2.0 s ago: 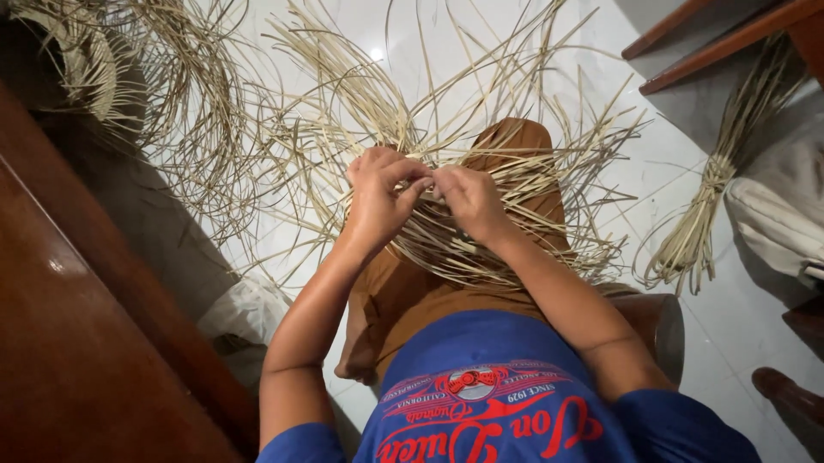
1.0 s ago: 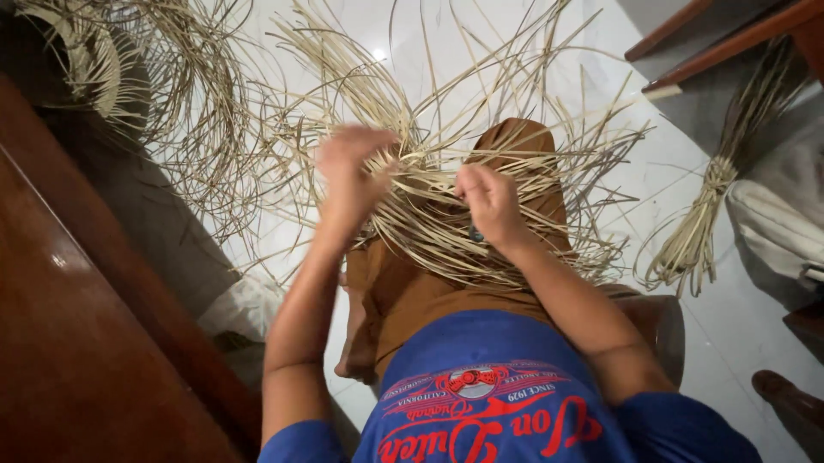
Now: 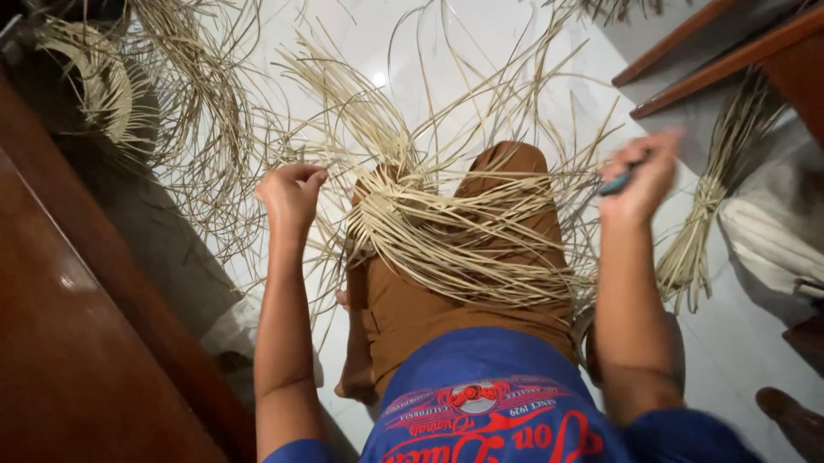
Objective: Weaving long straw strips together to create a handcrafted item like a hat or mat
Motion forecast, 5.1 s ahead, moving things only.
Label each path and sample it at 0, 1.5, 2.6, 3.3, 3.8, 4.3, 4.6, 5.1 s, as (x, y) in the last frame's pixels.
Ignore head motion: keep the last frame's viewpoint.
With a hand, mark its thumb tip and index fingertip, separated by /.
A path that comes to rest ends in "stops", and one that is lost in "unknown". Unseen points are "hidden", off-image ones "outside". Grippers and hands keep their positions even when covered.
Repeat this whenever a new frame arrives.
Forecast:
teal-handled scissors: (618, 180) (456, 259) (470, 242) (613, 188) (438, 274) (549, 229) (607, 208) (602, 214)
single straw strip: (457, 174) (428, 207) (434, 199) (467, 197) (408, 221) (449, 188) (324, 184) (419, 128)
left hand: (326, 172)/(322, 168) (434, 221)/(429, 213) (415, 210)/(422, 212) (354, 202)/(350, 204) (416, 233)/(405, 229) (369, 209)/(358, 206) (321, 180)/(311, 186) (380, 153)/(378, 148)
right hand: (666, 136)/(640, 153) (433, 194)/(432, 224) (446, 190)/(448, 223) (668, 133)/(638, 150) (417, 218)/(404, 239) (551, 154)/(544, 188) (645, 173)/(625, 186) (471, 143)/(487, 107)

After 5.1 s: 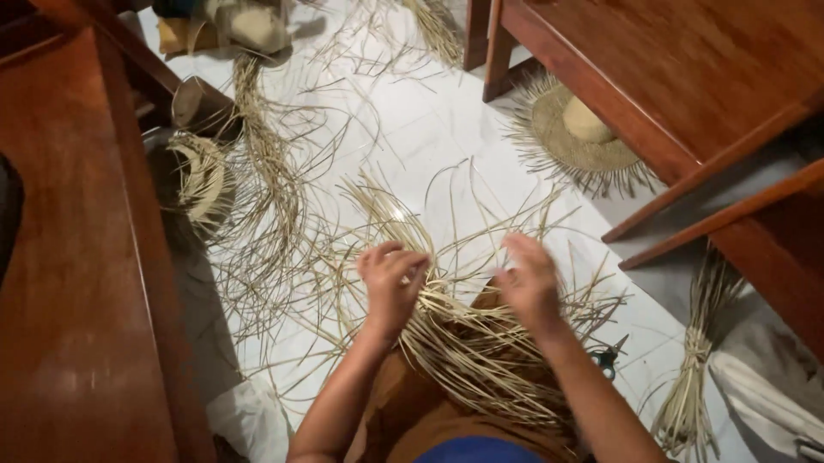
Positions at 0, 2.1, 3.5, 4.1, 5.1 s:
partly woven straw piece: (431, 306) (431, 306) (431, 306) (431, 306) (415, 298)
single straw strip: (457, 247) (397, 312) (394, 283) (365, 313) (392, 279)
left hand: (425, 260)/(425, 256) (294, 270)/(300, 261) (292, 331)/(298, 327) (283, 351)/(285, 349) (386, 286)/(389, 291)
right hand: (495, 264)/(510, 240) (671, 244)/(641, 219) (512, 214)/(494, 205) (454, 238)/(452, 247) (398, 275)/(401, 276)

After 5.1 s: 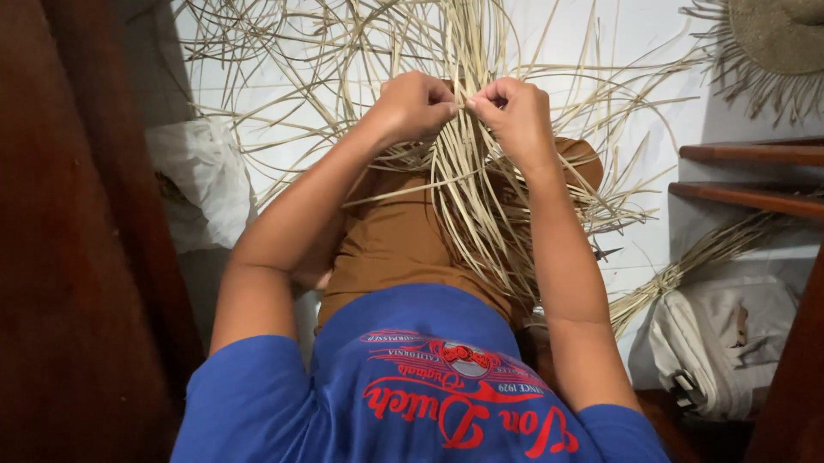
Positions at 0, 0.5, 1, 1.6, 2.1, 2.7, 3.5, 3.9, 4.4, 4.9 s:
partly woven straw piece: (457, 135) (474, 135) (472, 134) (475, 134) (487, 136) (472, 140) (471, 148) (471, 144) (476, 146) (492, 143)
single straw strip: (463, 104) (518, 93) (456, 86) hidden hidden hidden hidden hidden hidden hidden
left hand: (452, 109)/(451, 119) (455, 129)/(452, 136) (457, 133)/(457, 138) (460, 133)/(458, 138) (464, 132)/(465, 131) (461, 135)/(465, 133) (461, 138)/(458, 134) (468, 135)/(462, 136) (470, 131)/(468, 131) (462, 129)/(460, 142)
right hand: (473, 101)/(477, 104) (570, 75)/(576, 73) (464, 103)/(470, 108) (473, 159)/(474, 159) (558, 89)/(550, 97) (485, 129)/(481, 135) (463, 128)/(475, 119) (479, 160)/(487, 156) (480, 144)/(485, 156) (497, 96)/(494, 86)

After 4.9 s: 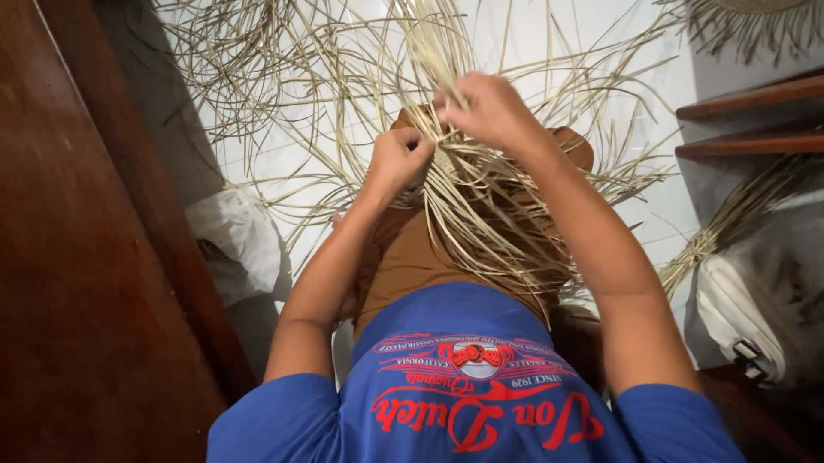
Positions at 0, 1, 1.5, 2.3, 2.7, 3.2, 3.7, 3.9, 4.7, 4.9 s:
tied bundle of straw: (703, 243) (703, 243) (703, 243) (703, 243) (703, 243) (703, 243) (719, 251) (743, 247) (754, 231) (731, 230)
left hand: (425, 148)/(425, 160) (442, 148)/(434, 156) (459, 158)/(443, 163) (394, 128)/(392, 124) (383, 144)/(379, 155) (380, 136)/(375, 135) (333, 113)/(335, 108) (383, 102)/(388, 99) (627, 280)/(624, 275) (647, 268)/(679, 264)
right hand: (446, 111)/(442, 102) (432, 176)/(451, 133) (438, 204)/(450, 175) (459, 216)/(453, 182) (542, 240)/(550, 219) (668, 251)/(666, 253) (693, 245)/(692, 246) (728, 235)/(718, 228) (743, 221)/(735, 211) (718, 222)/(713, 211)

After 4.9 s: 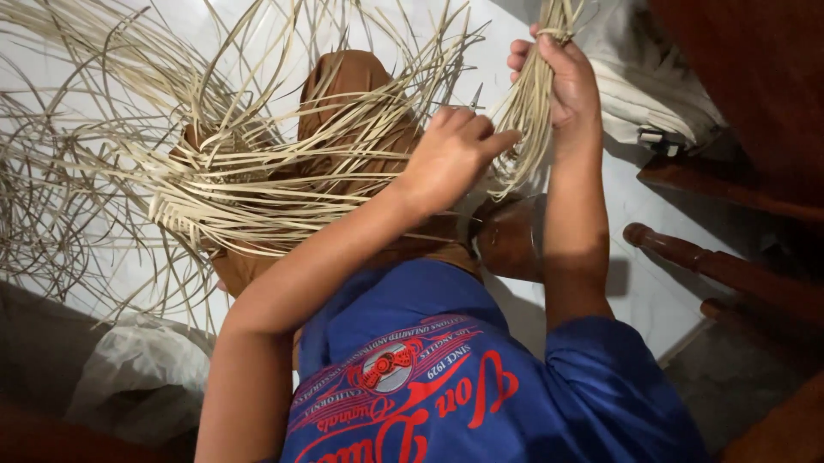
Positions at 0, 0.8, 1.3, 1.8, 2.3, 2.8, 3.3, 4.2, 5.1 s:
teal-handled scissors: (474, 103) (474, 103) (474, 103) (474, 103) (465, 123) (500, 77) (521, 97) (307, 266) (398, 199)
tied bundle of straw: (547, 51) (539, 56) (557, 61) (542, 57) (528, 80) stops
single straw strip: hidden hidden (496, 113) (348, 158) (213, 199) (184, 239) (213, 231) (259, 218) (234, 198)
left hand: (487, 157)/(511, 132) (486, 160)/(491, 151) (452, 149)/(454, 150) (28, 216)/(44, 234) (213, 243)/(212, 234) (141, 235)/(140, 237) (132, 245)/(125, 239) (262, 223)/(259, 220) (70, 238)/(98, 231)
right hand: (544, 41)/(536, 30) (531, 47)/(527, 35) (547, 55)/(549, 50) (532, 63)/(566, 25) (459, 126)/(477, 123) (500, 71)/(500, 74) (552, 64)/(540, 57) (259, 211)/(277, 245) (351, 161)/(341, 152)

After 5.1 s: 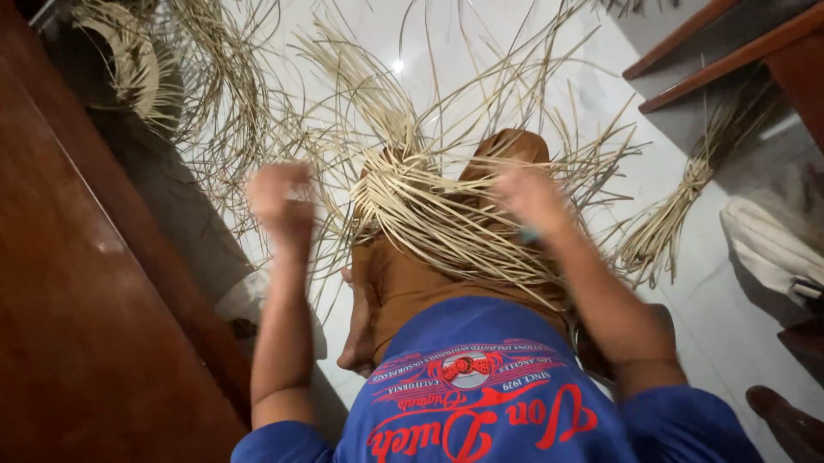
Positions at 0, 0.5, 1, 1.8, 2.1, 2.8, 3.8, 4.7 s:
teal-handled scissors: (527, 230) (458, 234) (696, 147) (462, 253) (523, 209) (462, 248) (494, 257) hidden
single straw strip: (399, 183) (425, 195) (464, 161) (430, 212) (443, 182) (440, 204) (440, 203) hidden
left hand: (291, 168)/(310, 169) (413, 199)/(420, 201) (267, 186)/(268, 190) (427, 220)/(423, 215) (381, 207)/(378, 204) (434, 205)/(435, 210) (419, 209)/(416, 202) (295, 206)/(289, 206)
right hand: (496, 187)/(487, 179) (435, 178)/(437, 216) (769, 111)/(732, 118) (435, 199)/(438, 234) (520, 140)/(524, 179) (448, 188)/(437, 228) (473, 221)/(466, 222) (637, 142)/(629, 166)

